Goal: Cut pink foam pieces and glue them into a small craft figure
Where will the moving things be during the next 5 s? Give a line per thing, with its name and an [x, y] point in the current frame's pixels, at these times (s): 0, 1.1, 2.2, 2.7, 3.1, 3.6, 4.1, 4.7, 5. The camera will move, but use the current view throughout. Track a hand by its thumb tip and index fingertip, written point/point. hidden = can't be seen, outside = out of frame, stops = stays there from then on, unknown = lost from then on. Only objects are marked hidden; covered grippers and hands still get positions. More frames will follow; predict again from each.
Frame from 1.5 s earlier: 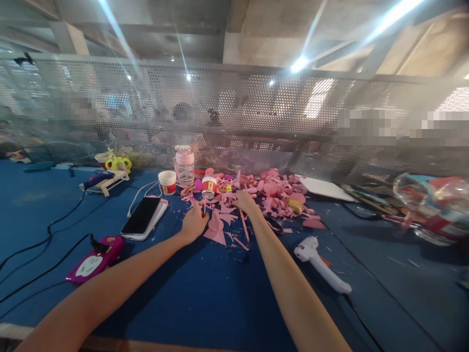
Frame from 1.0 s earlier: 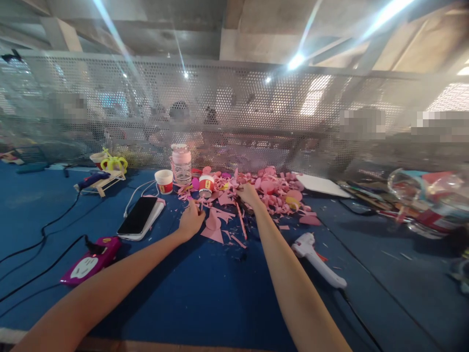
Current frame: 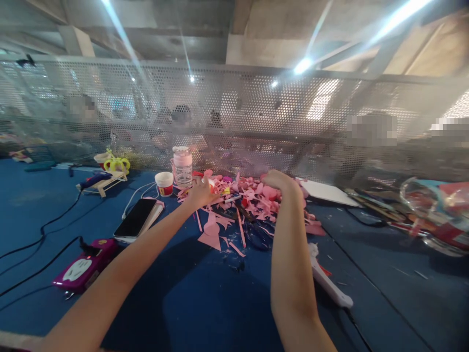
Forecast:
red and white paper cup: [210, 186] [203, 163] [204, 177] stops
yellow foam piece: [226, 191] [230, 179] [240, 178] hidden hidden hidden hidden hidden hidden
tangled cluster of pink foam scraps: hidden hidden hidden hidden [225, 180] [230, 175] [229, 164] [226, 159] [224, 158]
left hand: [220, 194]/[206, 178] [205, 170]/[198, 160] [226, 197]/[228, 180] [218, 196]/[222, 192] [212, 185]/[219, 179] [207, 173]/[212, 167] [208, 165]/[211, 158] [212, 157]/[211, 151] [211, 156]/[209, 149]
right hand: [263, 181]/[261, 181] [230, 182]/[230, 180] [246, 172]/[243, 168] [226, 194]/[228, 185] [235, 185]/[236, 183] [248, 172]/[248, 168] [248, 161]/[245, 156] [240, 163]/[236, 160] [235, 177]/[237, 178]

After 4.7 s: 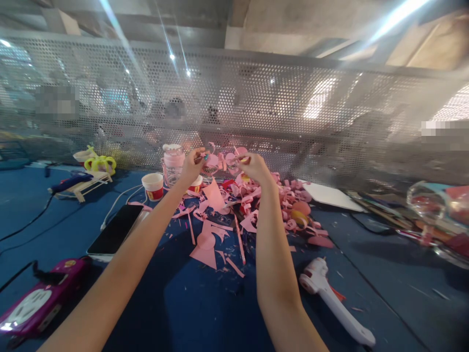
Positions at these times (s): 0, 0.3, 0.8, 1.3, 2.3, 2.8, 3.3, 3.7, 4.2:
thin craft tool with teal tip: [203, 156] [202, 154] [201, 149] [208, 159] [222, 180] [225, 182] [216, 184] hidden hidden
thin pink foam stick: [191, 230] [191, 230] [191, 230] [191, 230] [191, 230] [191, 230] [191, 230] [191, 230] [192, 240]
rectangular pink foam sheet: [214, 195] [211, 190] [213, 188] [237, 200] [234, 199] [244, 202] [255, 191] [241, 209] [241, 209]
tangled cluster of pink foam scraps: [224, 159] [221, 158] [227, 150] [217, 169] hidden hidden hidden hidden hidden
left hand: [207, 157]/[206, 150] [206, 155]/[204, 147] [205, 150]/[204, 139] [210, 161]/[211, 156] [221, 177]/[217, 183] [223, 182]/[220, 189] [215, 183]/[218, 182] [198, 201]/[196, 200] [193, 222]/[190, 223]
right hand: [239, 165]/[234, 160] [233, 180]/[235, 180] [219, 187]/[214, 176] [230, 191]/[228, 186] [226, 187]/[232, 190] [226, 195]/[235, 196] [244, 177]/[248, 184] [239, 181]/[248, 179] [228, 246]/[239, 241]

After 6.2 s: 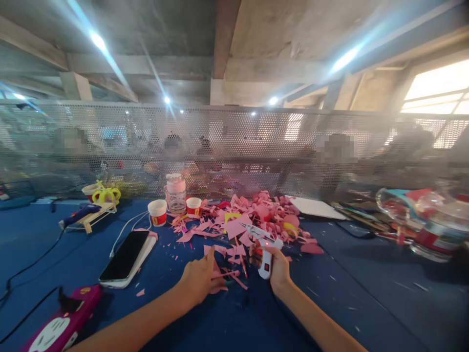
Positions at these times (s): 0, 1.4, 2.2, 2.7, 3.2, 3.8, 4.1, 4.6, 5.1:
white hot glue gun: [267, 250] [263, 254] [265, 254] [254, 272] stops
thin craft tool with teal tip: [226, 281] [227, 267] [194, 239] [190, 238] [196, 238] [211, 252] stops
thin pink foam stick: [226, 274] [230, 261] [192, 233] [186, 235] [194, 235] [202, 246] stops
left hand: [224, 280]/[215, 248] [220, 265]/[230, 258] [197, 239]/[203, 247] [193, 234]/[194, 246] [199, 238]/[205, 241] [212, 249]/[212, 246] [215, 253]/[214, 253] [213, 251]/[211, 253] [213, 250]/[212, 251]
right hand: [262, 249]/[259, 249] [260, 253]/[255, 254] [263, 252]/[253, 255] [249, 269]/[249, 283] [247, 271]/[249, 285] stops

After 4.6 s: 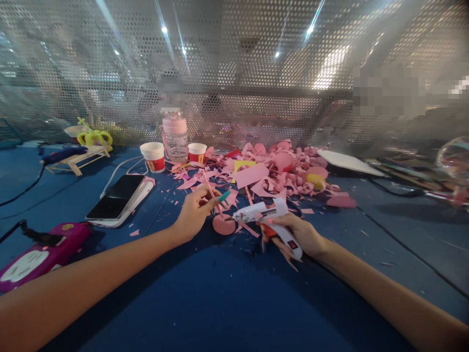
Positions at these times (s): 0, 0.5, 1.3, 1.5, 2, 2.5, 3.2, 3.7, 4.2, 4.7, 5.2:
white hot glue gun: [272, 221] [270, 223] [278, 214] [282, 208] [281, 208] [281, 209] [281, 209] [280, 209] [276, 215] [273, 221] [268, 224]
thin craft tool with teal tip: [221, 198] [221, 197] [222, 198] [226, 204] [230, 209] [231, 210] [234, 215] [233, 212] [234, 215] [232, 211] [231, 211]
thin pink foam stick: [211, 193] [211, 192] [211, 192] [214, 194] [218, 198] [221, 198] stops
left hand: [222, 196]/[220, 199] [222, 195]/[220, 197] [223, 196]/[220, 199] [226, 201]/[223, 204] [229, 205]/[226, 209] [230, 207]/[229, 210] [234, 210]/[228, 213] [230, 208]/[229, 213] [232, 210]/[230, 212] [230, 208]/[227, 216] [229, 207]/[230, 209]
right hand: [267, 219]/[265, 234] [265, 222]/[266, 233] [273, 208]/[266, 223] [276, 202]/[271, 218] [275, 201]/[265, 211] [275, 202]/[265, 213] [275, 203]/[267, 215] [274, 203]/[262, 214] [270, 210]/[271, 228] [267, 226]/[268, 235] [253, 237]/[247, 226]

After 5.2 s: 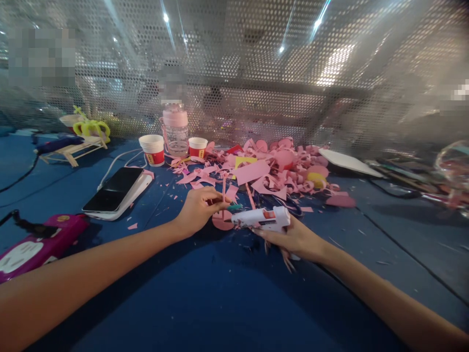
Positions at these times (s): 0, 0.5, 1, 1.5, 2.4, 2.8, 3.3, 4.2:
white hot glue gun: [268, 221] [267, 222] [267, 222] [269, 219] [270, 222] [264, 228] [260, 230] [268, 225]
right hand: [253, 233]/[247, 222] [252, 234]/[247, 227] [253, 234]/[248, 227] [254, 230]/[246, 220] [255, 235]/[249, 226] [251, 239]/[251, 238] [250, 241]/[254, 242] [254, 237]/[251, 235]

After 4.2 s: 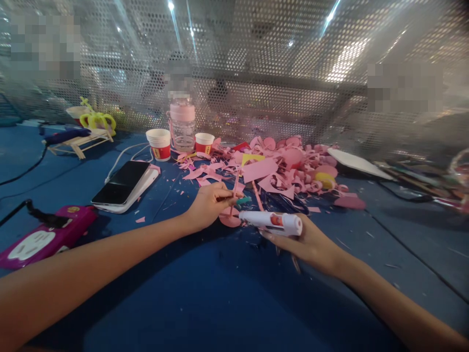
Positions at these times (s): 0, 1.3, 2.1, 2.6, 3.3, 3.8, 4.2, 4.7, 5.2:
white hot glue gun: [277, 224] [276, 221] [275, 220] [295, 206] [302, 198] stops
left hand: [238, 199]/[236, 209] [236, 197]/[226, 209] [238, 199]/[231, 209] [238, 202]/[234, 212] [238, 203]/[236, 203] stops
right hand: [263, 235]/[259, 234] [262, 233]/[254, 225] [262, 231]/[251, 220] [282, 218]/[277, 211] [284, 200]/[287, 205] [284, 198]/[290, 210] stops

